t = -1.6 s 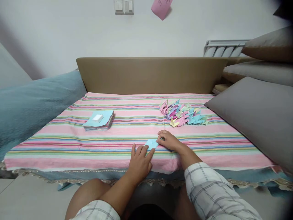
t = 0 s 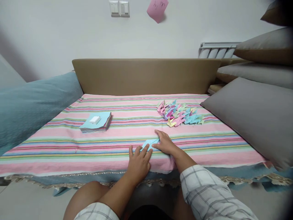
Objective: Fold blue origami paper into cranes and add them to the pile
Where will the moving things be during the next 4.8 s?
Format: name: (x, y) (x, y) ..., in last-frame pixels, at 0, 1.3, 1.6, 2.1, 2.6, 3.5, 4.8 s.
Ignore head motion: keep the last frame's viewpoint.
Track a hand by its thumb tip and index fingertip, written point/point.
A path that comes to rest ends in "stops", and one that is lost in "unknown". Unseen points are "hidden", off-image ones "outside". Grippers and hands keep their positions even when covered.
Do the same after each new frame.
light blue folded origami paper: (151, 144) (144, 148) (148, 144) (145, 138) (144, 147) (144, 145) (138, 148)
left hand: (148, 161)/(154, 150) (139, 153)/(139, 155) (145, 148)/(143, 143) (143, 144)/(138, 141) (147, 147)/(147, 149) (140, 150)/(143, 145) (131, 167)/(131, 150)
right hand: (153, 145)/(154, 130) (151, 149)/(144, 143) (152, 148)/(150, 132) (148, 142)/(151, 132) (146, 144)/(146, 146) (153, 139)/(151, 136) (142, 159)/(142, 143)

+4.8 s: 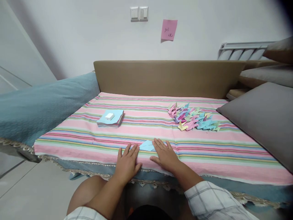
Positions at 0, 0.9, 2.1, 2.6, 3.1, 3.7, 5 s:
light blue folded origami paper: (147, 146) (154, 145) stops
left hand: (139, 163)/(140, 147) (149, 150)/(153, 148) (152, 150)/(151, 150) (151, 148)/(150, 149) (151, 147)/(150, 149) (150, 147)/(152, 148) (151, 152)/(154, 149)
right hand: (150, 157)/(152, 141) (157, 151)/(157, 141) (156, 150)/(156, 149) (156, 147)/(157, 149) (156, 146)/(158, 147) (156, 146)/(157, 145) (159, 150)/(156, 149)

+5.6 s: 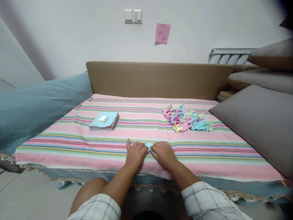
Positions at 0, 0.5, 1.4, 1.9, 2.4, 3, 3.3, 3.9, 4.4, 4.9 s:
left hand: (148, 150)/(148, 151) (150, 149)/(148, 140) (151, 156)/(148, 148) (146, 153)/(149, 138) (148, 157)/(147, 155) (146, 152)/(145, 153) (146, 150)/(145, 153) (143, 151)/(147, 151) (144, 154)/(148, 153) (148, 153)/(147, 154)
right hand: (151, 151)/(152, 151) (152, 144)/(151, 146) (153, 145)/(154, 142) (155, 148)/(154, 146) (153, 154)/(149, 153) (151, 151)/(151, 154) (151, 150)/(151, 153) (153, 151)/(151, 150) (154, 151)/(149, 150) (151, 149)/(149, 150)

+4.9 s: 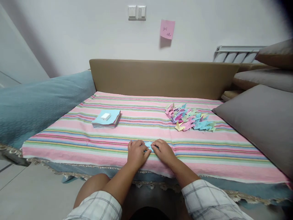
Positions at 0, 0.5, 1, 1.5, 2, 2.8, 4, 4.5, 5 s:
left hand: (149, 150)/(149, 152) (148, 149)/(147, 147) (149, 148)/(148, 147) (147, 152)/(148, 150) (148, 148)/(148, 151) (151, 144)/(147, 145) (148, 147)/(143, 141) (150, 148)/(147, 144) (151, 146)/(150, 146)

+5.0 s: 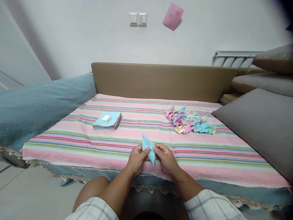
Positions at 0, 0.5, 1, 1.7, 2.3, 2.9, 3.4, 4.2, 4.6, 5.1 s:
left hand: (151, 148)/(150, 149) (151, 149)/(150, 149) (151, 149)/(153, 149) (150, 148)/(145, 149) (149, 148)/(150, 147) (148, 146)/(145, 145) (152, 149)/(152, 149) (152, 156)/(155, 155) (149, 166)/(155, 154) (148, 169)/(153, 155)
right hand: (153, 148)/(151, 148) (153, 149)/(152, 150) (153, 148)/(154, 147) (152, 151)/(152, 152) (155, 150)/(151, 148) (151, 151)/(152, 145) (155, 147)/(157, 144) (156, 151)/(153, 150) (156, 153)/(152, 147) (158, 154)/(153, 149)

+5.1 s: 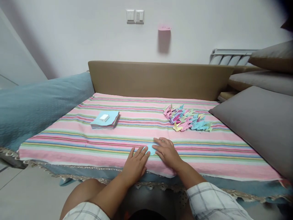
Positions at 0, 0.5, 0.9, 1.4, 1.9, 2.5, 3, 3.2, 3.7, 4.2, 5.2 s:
left hand: (146, 167)/(152, 153) (141, 154)/(143, 151) (151, 154)/(151, 153) (149, 150)/(149, 152) (147, 150)/(150, 152) (149, 152)/(149, 154) (147, 151)/(147, 149) (148, 151)/(149, 151) (148, 151)/(150, 152) (146, 156)/(151, 153) (147, 153)/(148, 146)
right hand: (156, 152)/(151, 147) (155, 153)/(150, 151) (154, 152)/(151, 152) (153, 150)/(151, 151) (155, 152)/(151, 153) (152, 151)/(152, 153) (152, 150)/(152, 149) (152, 150)/(151, 152) (152, 151)/(151, 153) (157, 152)/(154, 153) (156, 152)/(151, 150)

